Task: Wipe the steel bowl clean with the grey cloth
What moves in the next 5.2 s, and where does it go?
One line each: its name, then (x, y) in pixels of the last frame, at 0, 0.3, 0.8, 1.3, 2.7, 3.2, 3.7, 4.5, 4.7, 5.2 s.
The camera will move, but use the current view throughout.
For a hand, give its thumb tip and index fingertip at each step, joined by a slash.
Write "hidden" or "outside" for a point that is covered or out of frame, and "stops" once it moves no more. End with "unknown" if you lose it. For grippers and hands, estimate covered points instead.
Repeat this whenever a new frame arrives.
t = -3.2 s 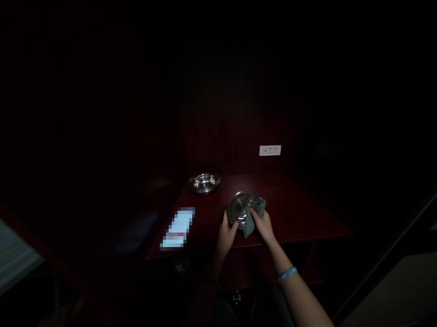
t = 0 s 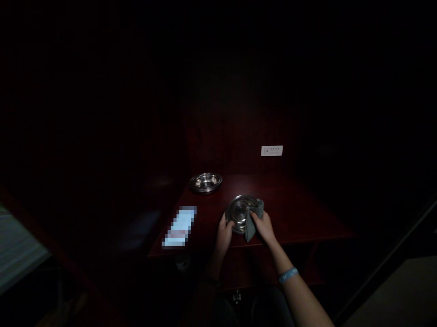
small steel bowl: (242, 214) (242, 213) (244, 209) (243, 210) (243, 213) (243, 211) (243, 184) stops
grey cloth: (253, 217) (254, 217) (254, 216) (254, 216) (254, 217) (253, 214) (250, 189) (247, 189) (250, 186) (250, 185)
left hand: (235, 220)/(234, 208) (236, 219)/(234, 208) (242, 220)/(231, 206) (240, 220)/(231, 207) (237, 218)/(232, 204) (240, 210)/(236, 200) (236, 179)/(234, 175) (233, 188)/(232, 182) unknown
right hand: (251, 212)/(250, 213) (251, 211)/(250, 212) (253, 210)/(251, 210) (252, 210)/(251, 210) (251, 211)/(251, 211) (252, 208)/(251, 208) (247, 182)/(245, 185) (243, 186)/(241, 188) (245, 185)/(244, 186) (247, 184)/(246, 188)

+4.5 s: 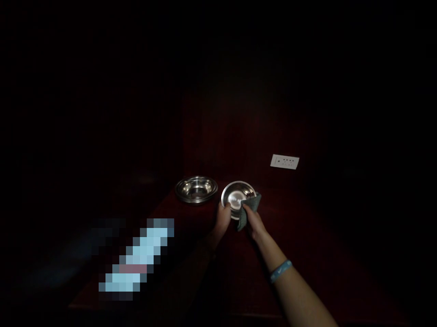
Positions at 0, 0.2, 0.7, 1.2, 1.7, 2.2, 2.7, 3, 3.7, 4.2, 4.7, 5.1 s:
small steel bowl: (238, 200) (241, 198) (241, 199) (240, 202) (241, 207) stops
grey cloth: (248, 208) (253, 204) (253, 203) (254, 204) (255, 203) (255, 203) (268, 197) (267, 194) (242, 202) (243, 198) (240, 200) (237, 206)
right hand: (243, 204)/(240, 205) (247, 202)/(245, 203) (249, 201)/(247, 205) (248, 201)/(250, 206) (249, 204)/(251, 206) (249, 202)/(252, 204) (263, 195)/(264, 194) (262, 198)/(268, 190) (241, 209)/(241, 200) (246, 204)/(247, 197) (243, 209)/(242, 201) (236, 210)/(234, 206)

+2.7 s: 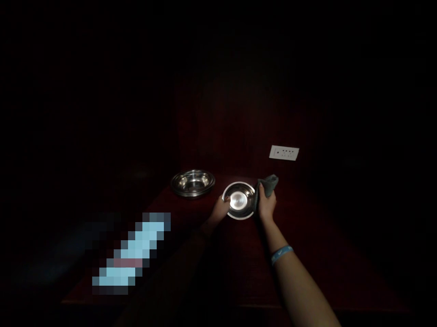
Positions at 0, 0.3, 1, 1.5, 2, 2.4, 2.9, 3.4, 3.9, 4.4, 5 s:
grey cloth: (266, 188) (265, 184) (240, 194) (241, 189) (238, 192) (235, 198) (240, 198) (278, 186) (263, 188) (249, 194) (254, 195)
left hand: (232, 198)/(232, 197) (232, 197)/(233, 196) (231, 192)/(235, 193) (231, 191)/(236, 194) (229, 187)/(236, 195) (226, 187)/(235, 194) unknown
right hand: (261, 186)/(262, 185) (260, 189)/(267, 181) (239, 202)/(239, 192) (244, 196)/(245, 189) (241, 201)/(240, 193) (234, 202)/(232, 198) (242, 202)/(244, 200) (281, 188)/(275, 187) (269, 187)/(262, 191) (250, 195)/(249, 195) (248, 194)/(251, 195)

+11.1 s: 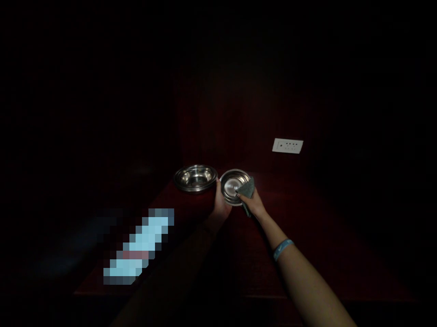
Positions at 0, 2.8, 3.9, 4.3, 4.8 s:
grey cloth: (247, 192) (255, 184) (256, 184) (252, 186) (251, 187)
right hand: (238, 193)/(245, 183) (249, 189)/(258, 180) (249, 189)/(257, 185) (244, 192)/(253, 185) (243, 194)/(252, 186)

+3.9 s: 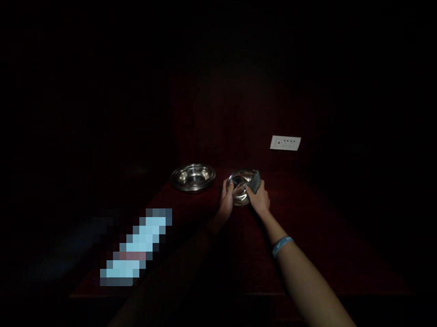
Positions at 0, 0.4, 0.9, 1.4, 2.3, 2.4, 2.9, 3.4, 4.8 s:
grey cloth: (254, 182) (251, 184) (249, 185) (251, 184) (253, 183) (253, 182) (259, 178) (255, 181) (250, 190)
left hand: (232, 180)/(234, 179) (230, 180)/(232, 179) (229, 181)/(230, 179) (230, 181)/(232, 178) (229, 182)/(230, 178) (228, 182)/(230, 179) (236, 188)/(236, 187) (234, 184)/(240, 184) (232, 181)/(233, 181)
right hand: (247, 187)/(255, 183) (243, 190)/(251, 183) (241, 192)/(251, 184) (244, 190)/(253, 184) (246, 188)/(251, 183) (247, 187)/(251, 184) (255, 181)/(257, 179) (254, 180)/(254, 179) (244, 186)/(243, 190)

